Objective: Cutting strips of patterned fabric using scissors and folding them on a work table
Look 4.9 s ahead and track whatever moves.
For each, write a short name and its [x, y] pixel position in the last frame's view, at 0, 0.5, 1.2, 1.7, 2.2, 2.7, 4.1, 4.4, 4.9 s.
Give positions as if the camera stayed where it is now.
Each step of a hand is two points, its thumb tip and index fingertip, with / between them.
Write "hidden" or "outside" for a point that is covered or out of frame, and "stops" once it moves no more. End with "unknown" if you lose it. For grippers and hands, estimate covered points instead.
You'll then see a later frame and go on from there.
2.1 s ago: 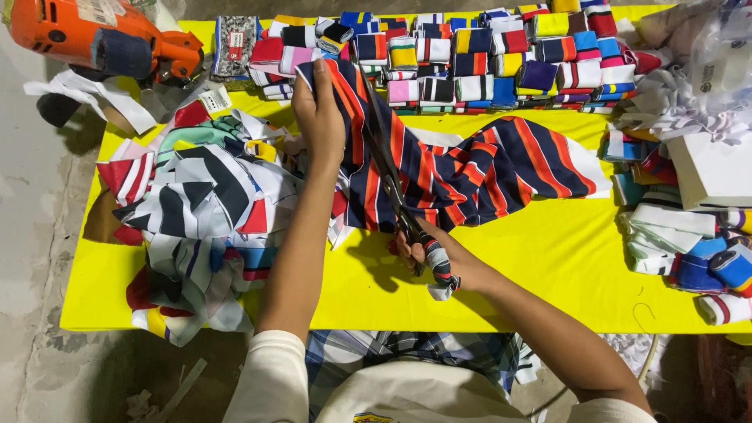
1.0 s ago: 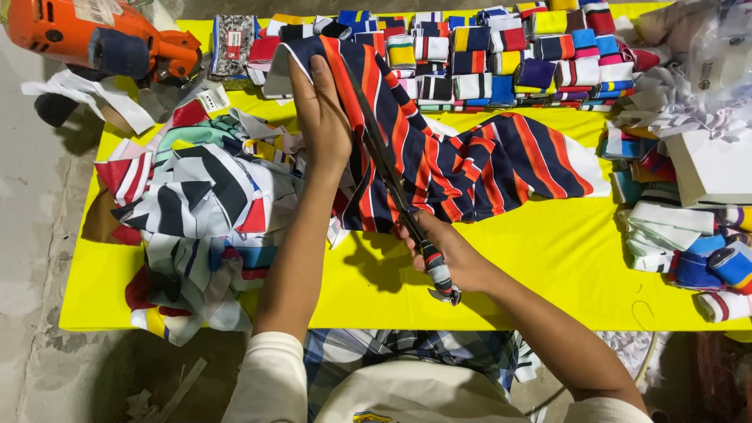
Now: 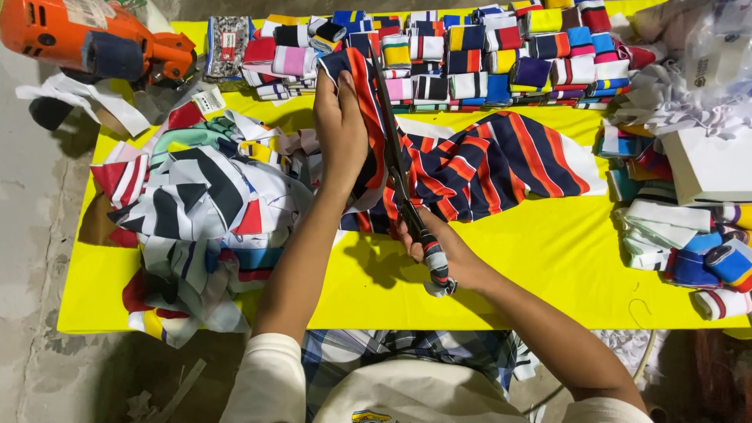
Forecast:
large black scissors with cloth-wrapped handle: [398, 188] [398, 192] [400, 191] [398, 191] [397, 191] [397, 191] [458, 228] [447, 206] [409, 199]
left hand: [344, 77]/[351, 74] [335, 81]/[331, 65] [328, 79]/[317, 57] [325, 79]/[312, 56] [325, 80]/[304, 61] [323, 79]/[305, 59] [361, 136]/[351, 151] [328, 87]/[337, 80] [313, 71]/[318, 49]
right hand: [419, 212]/[401, 227] [405, 237]/[398, 236] [405, 242]/[405, 243] [407, 242]/[404, 244] [408, 243]/[405, 248] [407, 244]/[409, 248] [468, 276]/[464, 295] [461, 259]/[440, 261] [433, 240]/[417, 243]

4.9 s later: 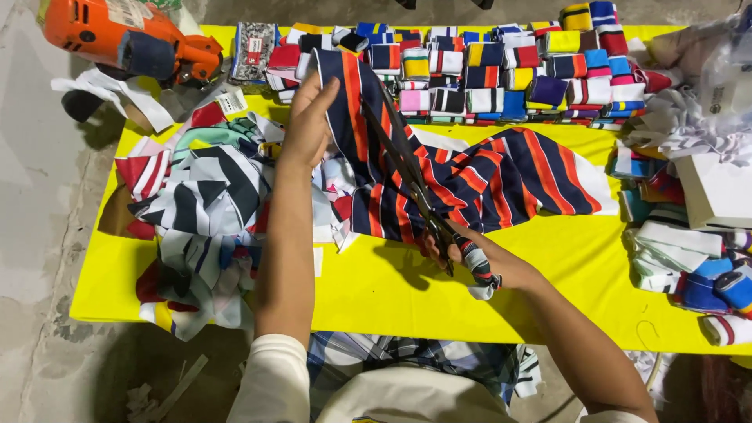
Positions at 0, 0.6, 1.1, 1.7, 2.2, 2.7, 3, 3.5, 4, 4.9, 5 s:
large black scissors with cloth-wrapped handle: [424, 208] [421, 208] [436, 194] [421, 206] [426, 203] [438, 198] [441, 193] stops
large navy and orange striped fabric: [458, 182] [457, 179] [470, 181] [470, 185] [477, 183] [479, 181] stops
left hand: [338, 80]/[344, 59] [335, 71]/[331, 42] [374, 85]/[350, 60] [347, 73]/[352, 76] [376, 95]/[372, 80] [393, 95]/[391, 80] [405, 100]/[396, 78] [399, 102]/[388, 80] [398, 105]/[388, 80] [393, 101]/[381, 75] [394, 101]/[380, 75]
right hand: [446, 249]/[429, 252] [445, 256]/[426, 259] [447, 239]/[432, 240] [436, 247]/[421, 242] [447, 228]/[426, 240] [449, 253]/[434, 249] [448, 251]/[428, 240] [456, 243]/[433, 243] [443, 245]/[425, 245] [454, 242]/[444, 257] [455, 242]/[446, 257]

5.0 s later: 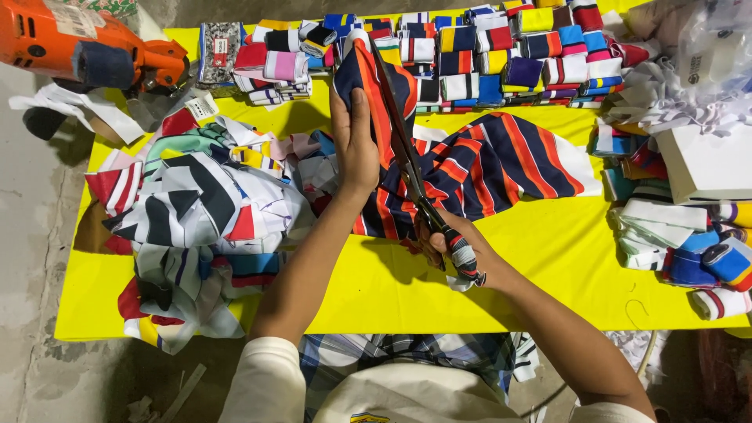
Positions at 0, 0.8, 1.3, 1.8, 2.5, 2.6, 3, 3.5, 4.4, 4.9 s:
large black scissors with cloth-wrapped handle: [414, 186] [408, 192] [408, 189] [402, 200] [410, 193] [412, 191] [417, 188] [416, 187] [404, 194] [400, 195]
left hand: [358, 94]/[343, 67] [355, 78]/[366, 97] [351, 85]/[353, 82] [337, 77]/[347, 107] [344, 86]/[364, 93] [353, 88]/[379, 92] [360, 85]/[372, 116] [357, 81]/[372, 97] [343, 104]/[364, 121] [333, 108]/[353, 124]
right hand: [430, 234]/[423, 250] [421, 243]/[420, 246] [421, 239]/[417, 243] [417, 226]/[411, 241] [420, 236]/[414, 243] [425, 223]/[415, 238] [424, 246]/[416, 236] [423, 249]/[415, 240] [419, 248]/[409, 246] [413, 245]/[410, 243]

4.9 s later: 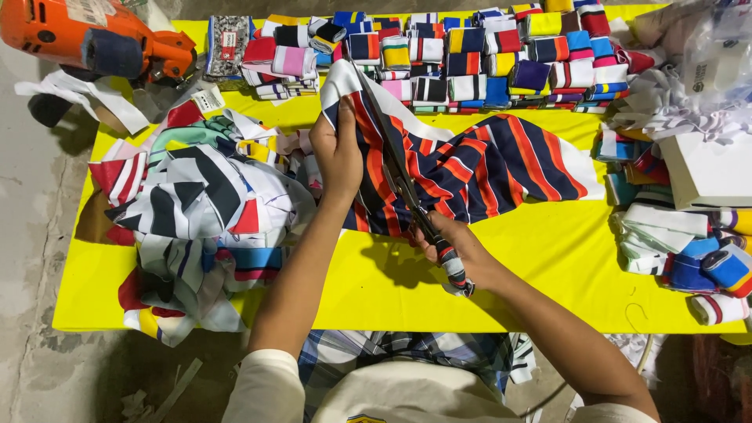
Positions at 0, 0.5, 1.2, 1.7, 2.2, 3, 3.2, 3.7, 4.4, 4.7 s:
large black scissors with cloth-wrapped handle: [405, 194] [411, 195] [412, 194] [408, 195] [412, 192] [413, 190] [413, 190] [419, 189] [429, 187] [465, 177]
left hand: [343, 104]/[362, 121] [342, 100]/[359, 109] [345, 100]/[360, 120] [343, 98]/[359, 122] [353, 108]/[368, 135] [354, 117]/[372, 138] [354, 117]/[371, 143] [368, 123]/[378, 156] [379, 127]/[387, 162] [385, 118]/[382, 148]
right hand: [417, 244]/[414, 242] [419, 241]/[420, 243] [420, 243]/[421, 244] [421, 241]/[420, 248] [423, 239]/[421, 244] [422, 239]/[424, 248] [424, 238]/[425, 248] [425, 237]/[426, 248] [430, 232]/[430, 245] [452, 222]/[454, 219]

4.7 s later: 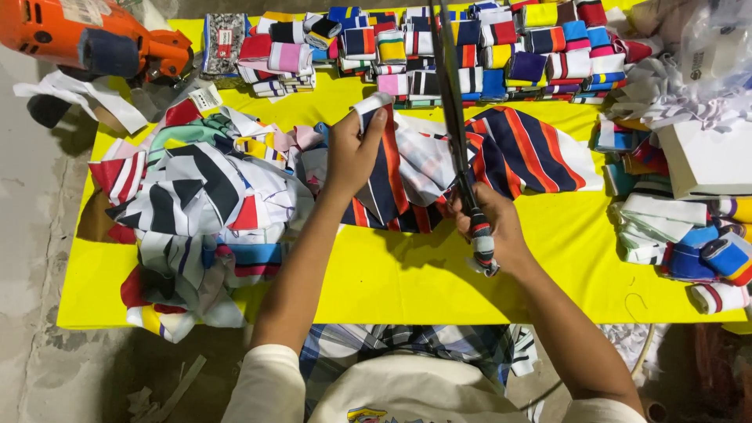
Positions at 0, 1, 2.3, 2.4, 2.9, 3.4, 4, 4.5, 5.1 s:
large black scissors with cloth-wrapped handle: [462, 167] [525, 148] [512, 148] [510, 150] [498, 138] [472, 141] [340, 199] [135, 119] [146, 163]
large navy and orange striped fabric: [447, 167] [451, 136] [91, 115] [57, 113] [183, 127] [198, 118] stops
heap of white and dark patterned fabric scraps: [193, 209] [193, 209] [193, 209] [193, 209] [193, 209] [205, 241] [215, 220] stops
left hand: [380, 110]/[378, 141] [439, 124]/[442, 102] unknown
right hand: [450, 213]/[452, 209] [491, 195]/[490, 185] [479, 196]/[481, 185] [476, 198]/[478, 187] [463, 195]/[470, 186] [448, 192]/[463, 181] [356, 254]/[358, 244] [397, 221]/[386, 209] [381, 201]/[370, 188]

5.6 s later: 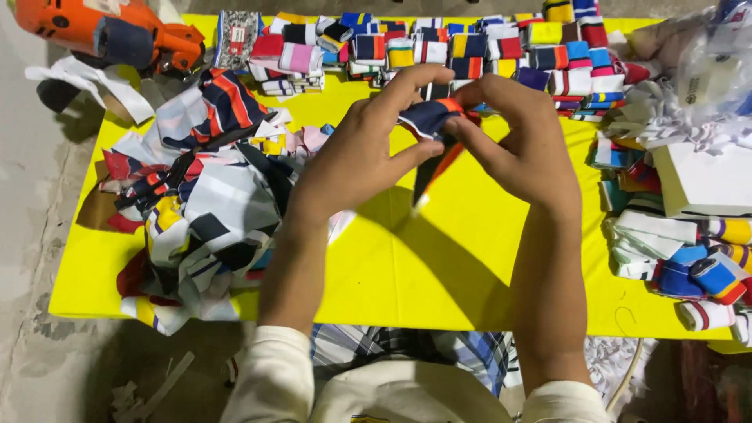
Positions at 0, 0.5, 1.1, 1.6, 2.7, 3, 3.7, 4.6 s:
small navy and orange fabric strip: [432, 127] [463, 147] [415, 153] [409, 180] [421, 174] [417, 178] [412, 174] [424, 159]
small white, black and orange fabric strip: [418, 125] [462, 92] [442, 137] [432, 144] hidden hidden hidden hidden
left hand: [440, 152]/[451, 81] [448, 187]/[448, 146] [407, 167]/[412, 135] [401, 154]/[407, 155] [417, 189]/[409, 147] [417, 192]/[415, 162] [414, 180]/[412, 180] [422, 138]/[423, 146]
right hand: [445, 120]/[448, 108] [474, 116]/[467, 125] [412, 187]/[433, 169] [422, 184]/[420, 182] [425, 185]/[426, 150] [419, 193]/[419, 154] [414, 183]/[414, 178] [435, 143]/[434, 149]

